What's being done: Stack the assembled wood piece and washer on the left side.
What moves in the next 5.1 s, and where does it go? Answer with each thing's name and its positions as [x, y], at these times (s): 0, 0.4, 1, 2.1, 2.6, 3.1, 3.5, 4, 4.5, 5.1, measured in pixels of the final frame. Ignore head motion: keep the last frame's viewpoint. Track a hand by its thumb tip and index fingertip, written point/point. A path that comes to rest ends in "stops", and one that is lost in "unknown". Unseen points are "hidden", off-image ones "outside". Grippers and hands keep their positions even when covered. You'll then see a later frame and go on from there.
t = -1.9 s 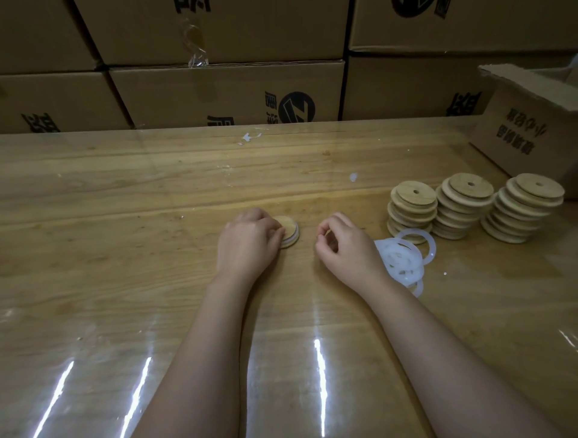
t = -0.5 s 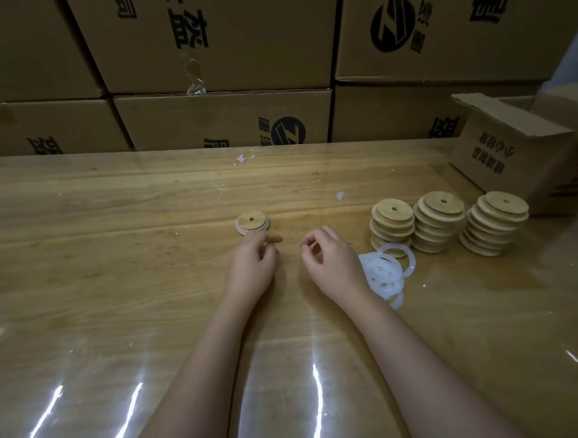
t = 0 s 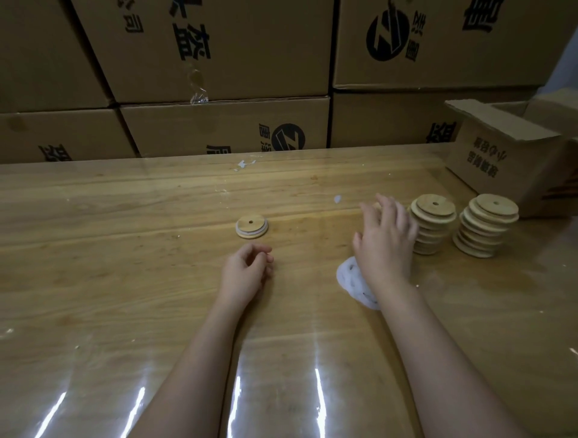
round wooden lid: [383, 212] [381, 212] [339, 212] [285, 237] [277, 236] [277, 235] [281, 236] [296, 245] stops
white ring washer: [389, 261] [389, 261] [389, 261] [390, 261] [409, 246] [290, 230] [288, 244] [298, 246] stops
left hand: [260, 256]/[270, 252] [263, 258]/[275, 255] [280, 234]/[292, 233] [276, 239]/[280, 232] [273, 242]/[269, 236] [274, 237]/[271, 232] [271, 232]/[284, 230] [296, 250]/[299, 238] [290, 244]/[298, 236] [285, 242]/[293, 229]
right hand: [365, 232]/[365, 206] [376, 228]/[377, 205] [340, 216]/[346, 199] [400, 265]/[408, 273] [415, 238]/[417, 250] [300, 228]/[293, 225] [299, 236]/[302, 239] [303, 231]/[308, 235] [304, 231]/[305, 230] [308, 230]/[304, 233]

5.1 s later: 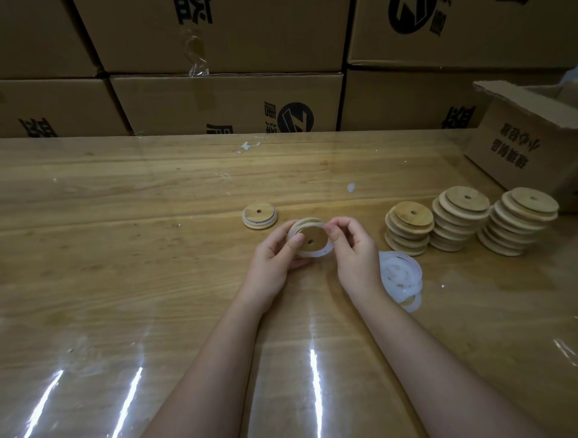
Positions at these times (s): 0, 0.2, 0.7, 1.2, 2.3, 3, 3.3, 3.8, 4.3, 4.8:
round wooden lid: [310, 238] [311, 238] [309, 236] [311, 237] [298, 234] [288, 227] [283, 226] [292, 228] [287, 227] [311, 224]
white ring washer: [312, 239] [314, 238] [313, 237] [315, 236] [298, 235] [291, 229] [285, 230] [292, 228] [287, 229] [310, 224]
left hand: [301, 236]/[309, 223] [303, 238]/[311, 223] [303, 236]/[304, 219] [303, 237]/[296, 230] [286, 227]/[290, 222] [274, 223]/[280, 221] [272, 222]/[281, 223] [280, 222]/[287, 218] [275, 222]/[285, 210] [297, 234]/[292, 229]
right hand: [326, 224]/[323, 227] [329, 224]/[327, 227] [328, 223]/[325, 227] [330, 222]/[327, 226] [309, 235]/[323, 226] [301, 240]/[301, 250] [295, 245]/[297, 256] [299, 238]/[305, 254] [306, 235]/[311, 228] [313, 234]/[312, 230]

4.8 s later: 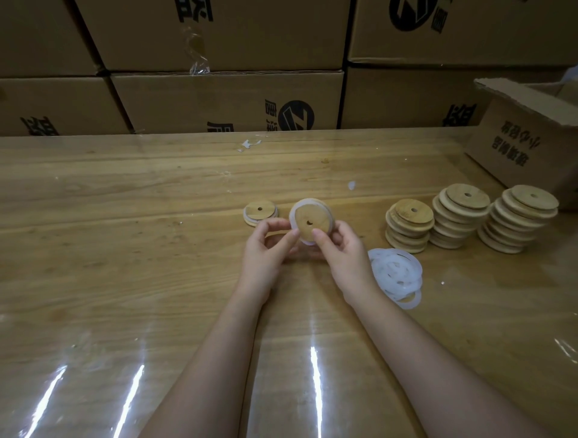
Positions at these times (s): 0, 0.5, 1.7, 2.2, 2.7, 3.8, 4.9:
round wooden lid: [312, 221] [304, 225] [297, 221] [313, 233] [317, 232] [309, 237] [312, 229]
white ring washer: [311, 221] [304, 225] [297, 221] [312, 233] [314, 231] [309, 235] [312, 227]
left hand: [298, 232]/[292, 226] [289, 230]/[286, 231] [283, 228]/[282, 230] [292, 233]/[293, 233] [293, 231]/[295, 234] [289, 226]/[290, 228] [288, 231]/[289, 224]
right hand: [313, 231]/[312, 227] [331, 226]/[318, 217] [311, 234]/[317, 231] [311, 232]/[313, 224] [321, 225]/[319, 217] [312, 232]/[310, 219] [313, 232]/[313, 214]

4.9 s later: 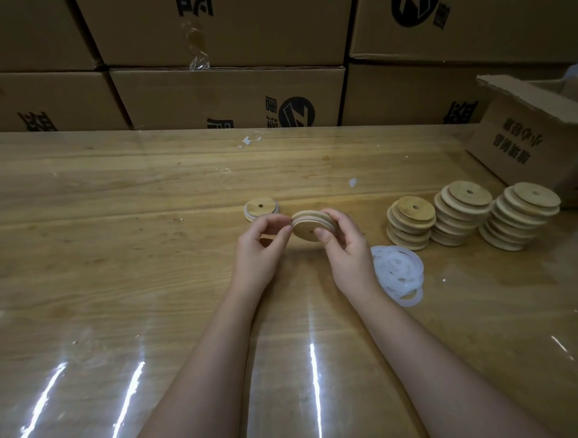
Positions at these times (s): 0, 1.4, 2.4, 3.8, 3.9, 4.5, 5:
round wooden lid: [313, 226] [312, 222] [310, 224] [258, 200] stops
white ring washer: [313, 224] [312, 225] [310, 227] [258, 203] stops
left hand: [289, 228]/[291, 221] [294, 231]/[290, 224] [294, 228]/[291, 215] [268, 202]/[240, 194] [270, 205]/[244, 198] [270, 214]/[237, 189] [264, 208]/[236, 187]
right hand: [314, 229]/[315, 211] [312, 225]/[316, 207] [313, 224]/[311, 211] [320, 220]/[310, 218] [319, 221]/[309, 219] [318, 219]/[309, 219] [316, 225]/[307, 226]

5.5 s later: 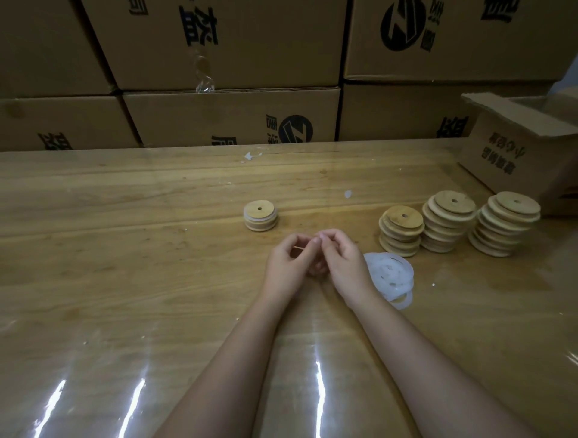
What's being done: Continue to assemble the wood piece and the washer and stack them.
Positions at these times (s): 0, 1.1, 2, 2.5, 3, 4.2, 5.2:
round darker wooden lid: [403, 219] [385, 220] [321, 233] [317, 236] [308, 232] [317, 240] [328, 246]
white ring washer: hidden hidden hidden hidden hidden [352, 237] [331, 247]
left hand: [318, 240]/[319, 247] [307, 235]/[317, 246] [305, 233]/[305, 228] [302, 233]/[306, 229] [299, 229]/[293, 218] [313, 245]/[308, 230] [319, 245]/[321, 233]
right hand: [319, 235]/[313, 239] [383, 230]/[377, 209] [335, 234]/[332, 223] [328, 248]/[317, 231] [395, 237]/[382, 238] [367, 229]/[363, 227] [343, 234]/[343, 234]

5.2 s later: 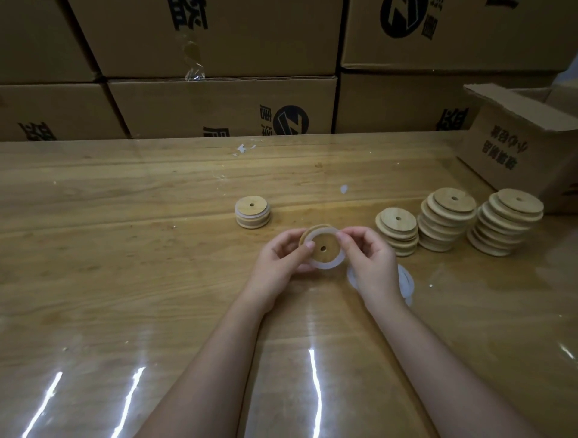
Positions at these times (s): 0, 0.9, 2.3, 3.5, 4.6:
left hand: [313, 244]/[315, 232] [316, 253]/[317, 235] [302, 245]/[305, 242] [304, 246]/[302, 251] [307, 250]/[313, 225]
right hand: [338, 234]/[338, 233] [339, 235]/[338, 234] [335, 241]/[333, 239] [335, 245]/[332, 245] [334, 250]/[332, 247]

